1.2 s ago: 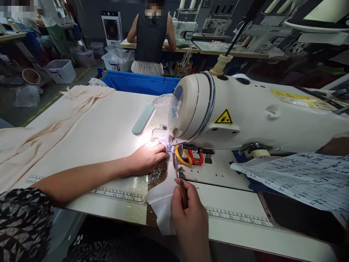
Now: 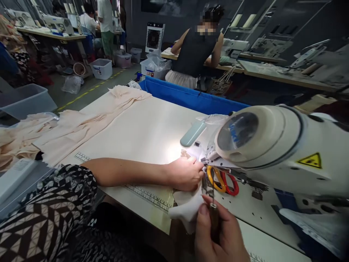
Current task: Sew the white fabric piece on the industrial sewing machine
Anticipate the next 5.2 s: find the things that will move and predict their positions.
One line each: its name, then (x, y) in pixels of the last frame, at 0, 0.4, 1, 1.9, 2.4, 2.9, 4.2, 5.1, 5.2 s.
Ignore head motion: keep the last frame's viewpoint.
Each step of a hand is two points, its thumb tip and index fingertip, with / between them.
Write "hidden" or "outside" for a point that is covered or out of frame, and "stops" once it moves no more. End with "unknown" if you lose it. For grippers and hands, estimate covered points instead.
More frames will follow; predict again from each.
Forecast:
white fabric piece: (187, 204) (190, 202) (191, 193) (192, 194) (192, 192) (191, 193) (188, 210) (193, 215) (193, 215)
wooden-handled awl: (212, 207) (218, 229) (210, 201) (213, 201) (214, 200) (211, 198) (215, 236) (222, 246) (223, 243)
left hand: (198, 181)/(193, 176) (196, 169)/(194, 172) (201, 169)/(195, 172) (203, 170)/(196, 170) (206, 173)/(193, 169) (203, 171)/(195, 169) (195, 174)/(200, 178) (194, 187)/(203, 181) (194, 189)/(203, 181)
right hand: (203, 203)/(203, 196) (212, 226)/(209, 211) (215, 204)/(207, 193) (224, 205)/(211, 193) (225, 208)/(210, 195) (220, 203)/(209, 192) (217, 236)/(209, 223) (229, 250)/(217, 237) (231, 249)/(218, 235)

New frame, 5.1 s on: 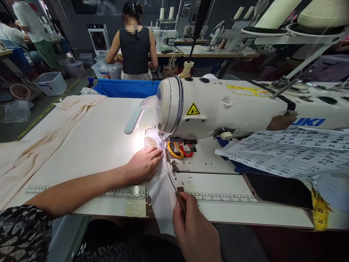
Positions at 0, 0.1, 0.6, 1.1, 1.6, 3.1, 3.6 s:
white fabric piece: (162, 188) (163, 188) (161, 185) (162, 174) (160, 168) (152, 142) (152, 143)
wooden-handled awl: (180, 200) (180, 198) (176, 190) (172, 184) (169, 175) (194, 190) (193, 190)
left hand: (158, 165)/(164, 156) (158, 166)/(165, 156) (158, 168)/(164, 156) (159, 173)/(164, 160) (157, 163)/(162, 152) (158, 170)/(162, 164) (159, 167)/(161, 162)
right hand: (183, 201)/(178, 196) (183, 198)/(178, 194) (179, 191)/(175, 187) (176, 185)/(170, 182) (173, 174)/(168, 173) (187, 183)/(188, 184) (186, 184)/(190, 178)

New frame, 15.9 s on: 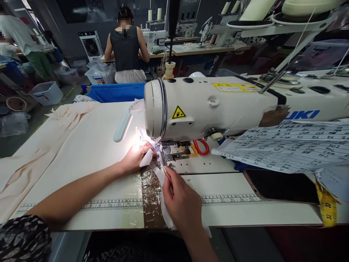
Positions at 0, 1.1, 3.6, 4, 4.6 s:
white fabric piece: (158, 173) (156, 173) (166, 199) (163, 215) (161, 207)
wooden-handled awl: (168, 178) (165, 174) hidden (184, 223) (179, 204)
left hand: (155, 154)/(153, 158) (157, 157)/(153, 157) (146, 167)/(159, 159) (151, 166)/(159, 161) (152, 159)/(155, 161)

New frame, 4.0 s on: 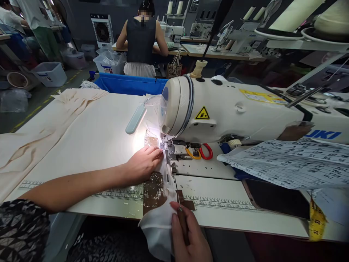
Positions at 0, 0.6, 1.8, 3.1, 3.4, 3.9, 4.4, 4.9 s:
white fabric piece: (162, 210) (161, 202) (156, 193) (155, 189) (153, 182) (158, 175) (157, 172) (156, 171)
wooden-handled awl: (182, 220) (180, 202) (172, 182) (171, 179) (162, 188) (173, 178) (170, 172) (170, 171)
left hand: (156, 162)/(162, 159) (157, 156)/(159, 158) (156, 158)/(161, 159) (157, 157)/(156, 158) (163, 157)/(160, 156) (157, 149)/(158, 152) stops
right hand: (174, 212)/(171, 203) (174, 197)/(170, 190) (167, 179)/(164, 174) (164, 175)/(165, 168) (152, 183)/(153, 174) (172, 178)/(171, 168) (174, 171)/(169, 164) (174, 171)/(169, 164)

